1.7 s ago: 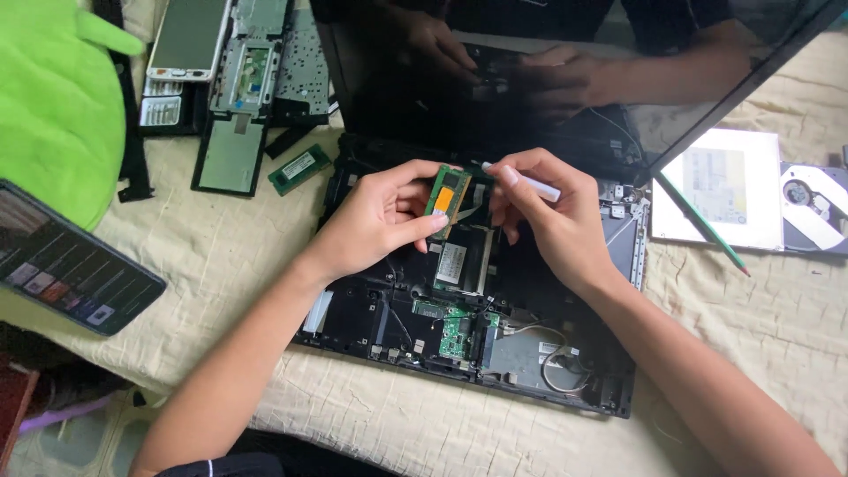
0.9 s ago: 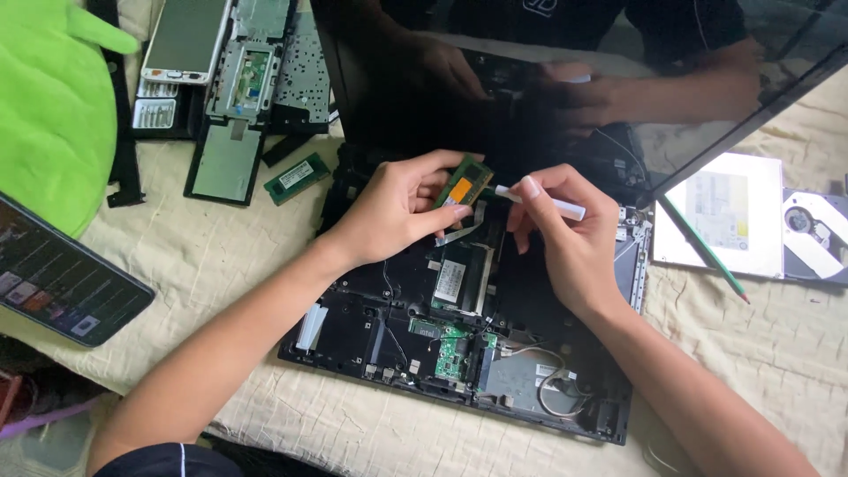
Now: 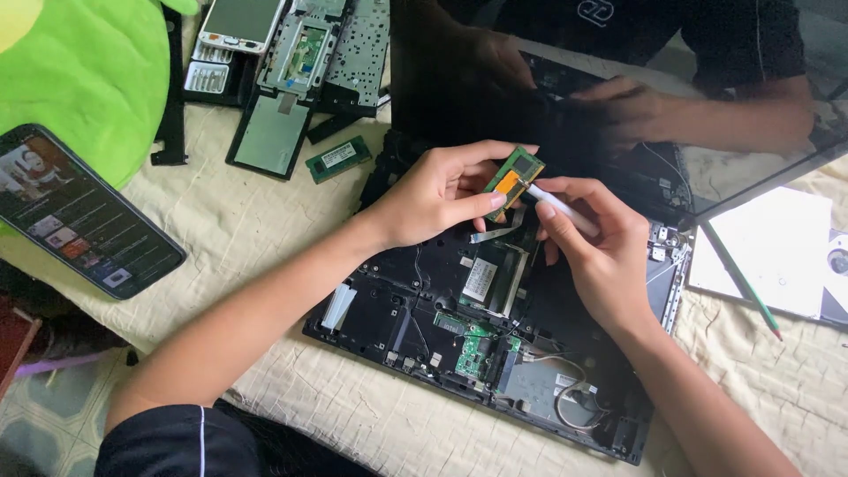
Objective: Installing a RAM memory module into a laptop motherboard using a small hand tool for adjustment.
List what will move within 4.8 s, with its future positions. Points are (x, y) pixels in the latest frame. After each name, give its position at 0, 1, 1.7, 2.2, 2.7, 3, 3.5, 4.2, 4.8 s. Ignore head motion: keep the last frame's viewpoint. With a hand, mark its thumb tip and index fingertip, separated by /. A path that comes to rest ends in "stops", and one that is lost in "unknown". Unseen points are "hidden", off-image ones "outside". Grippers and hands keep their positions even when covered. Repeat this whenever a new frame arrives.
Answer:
green RAM module with orange sticker: (511, 182) (506, 190) (505, 193) (500, 199) (500, 200) (497, 203) (490, 200) (488, 204) (479, 200)
left hand: (508, 199)/(538, 151) (510, 199)/(527, 171) (508, 196)/(526, 174) (512, 200)/(522, 182) (510, 197)/(521, 184) (511, 198)/(519, 190) (504, 187)/(513, 185) (509, 192)/(519, 191) (507, 197)/(505, 202)
right hand: (543, 211)/(540, 187) (537, 217)/(535, 202) (548, 207)/(532, 202) (553, 204)/(532, 203) (531, 225)/(533, 201) (538, 213)/(538, 213) (533, 215)/(541, 197) (566, 195)/(539, 215) (562, 199)/(540, 230)

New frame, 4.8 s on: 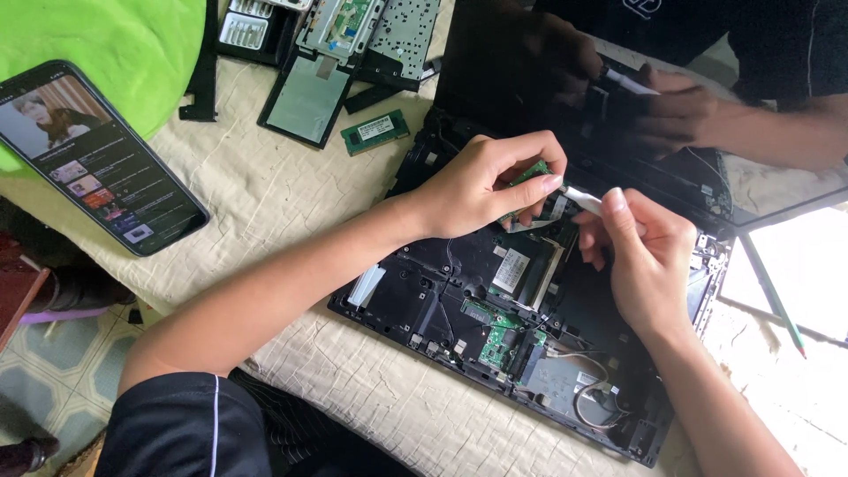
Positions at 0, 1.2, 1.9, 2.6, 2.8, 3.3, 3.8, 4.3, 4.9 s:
small white screwdriver: (602, 209) (599, 205) (600, 205) (601, 204) (603, 203) (620, 203) (618, 209) (609, 215) (594, 214)
left hand: (558, 185)/(554, 191) (555, 182)/(544, 192) (555, 185)/(540, 199) (557, 185)/(547, 195) (560, 187)/(549, 195) (569, 203)/(558, 196) (553, 165)/(560, 168) (552, 177)/(577, 178) (544, 171)/(578, 165)
right hand: (609, 194)/(578, 223) (585, 202)/(590, 209) (591, 198)/(588, 214) (586, 203)/(588, 194) (594, 200)/(592, 194) (619, 196)/(610, 193) (595, 203)/(595, 189) (589, 205)/(589, 191) (581, 212)/(574, 193)

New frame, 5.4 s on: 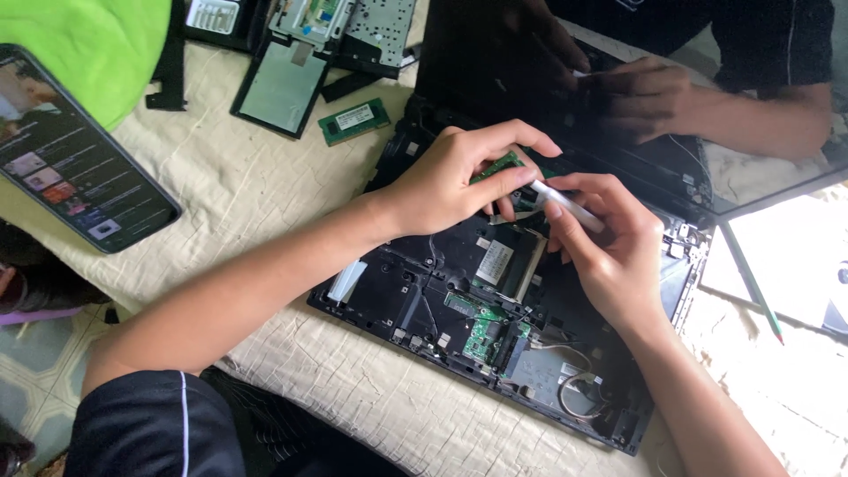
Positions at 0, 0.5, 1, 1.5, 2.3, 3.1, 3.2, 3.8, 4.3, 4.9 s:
left hand: (528, 167)/(556, 152) (521, 165)/(556, 154) (520, 165)/(556, 151) (520, 168)/(554, 155) (523, 169)/(556, 153) (526, 178)/(562, 161) (526, 179)/(563, 162) (526, 184)/(561, 162) (524, 193)/(569, 161) (521, 202)/(558, 162)
right hand: (547, 207)/(551, 183) (562, 198)/(553, 182) (549, 204)/(558, 180) (544, 209)/(553, 189) (558, 202)/(551, 181) (580, 191)/(546, 192) (580, 192)/(548, 190) (550, 205)/(535, 191) (555, 197)/(542, 188) (558, 196)/(549, 183)

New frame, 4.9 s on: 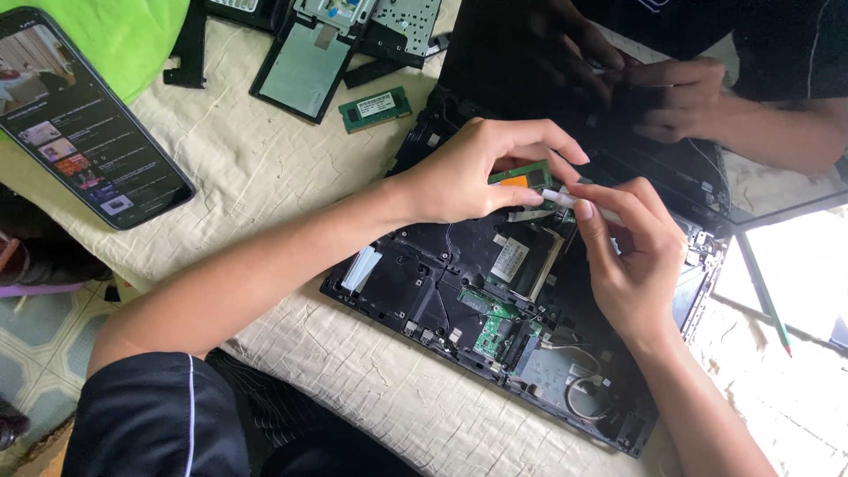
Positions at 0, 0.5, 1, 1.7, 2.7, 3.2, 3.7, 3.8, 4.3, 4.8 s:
small white screwdriver: (582, 207) (584, 201) (582, 204) (586, 207) (590, 206) (596, 204) stops
left hand: (544, 201)/(587, 163) (555, 191)/(562, 150) (559, 191)/(565, 154) (552, 192)/(564, 141) (552, 190)/(556, 150) (553, 193)/(557, 153) (557, 192)/(556, 162) stops
right hand: (582, 197)/(573, 184) (590, 195)/(573, 178) (584, 198)/(566, 186) (596, 198)/(574, 186) (590, 202)/(580, 191) (587, 202)/(590, 186) (589, 202)/(590, 191) stops

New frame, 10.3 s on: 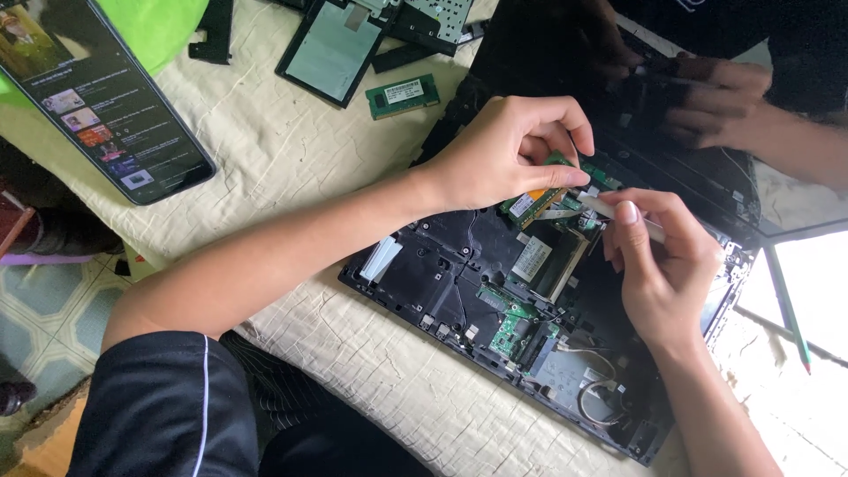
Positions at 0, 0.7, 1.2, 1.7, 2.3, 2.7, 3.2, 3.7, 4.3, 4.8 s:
green RAM module with orange sticker: (539, 192) (547, 184) (574, 165) (581, 154) (559, 149) (569, 157) (537, 144) (550, 133) (574, 102) (555, 145)
small white screwdriver: (621, 216) (626, 211) (629, 211) (626, 211) (615, 214) (615, 217) (605, 218) (605, 220) (602, 222) (599, 224)
left hand: (589, 187)/(587, 156) (589, 170)/(591, 151) (583, 165)/(600, 131) (585, 155)/(605, 110) (589, 138)/(586, 120) (590, 148)/(582, 128) (568, 114)/(609, 120) (561, 161)/(617, 95) (576, 115)/(606, 69) (590, 159)/(597, 160)
right hand: (624, 204)/(607, 204) (626, 197)/(612, 195) (631, 197)/(618, 195) (628, 199)/(615, 196) (615, 201)/(607, 194) (609, 203)/(601, 196) (601, 208)/(592, 202) (602, 208)/(593, 203) (597, 211)/(590, 205) (596, 212)/(587, 209)

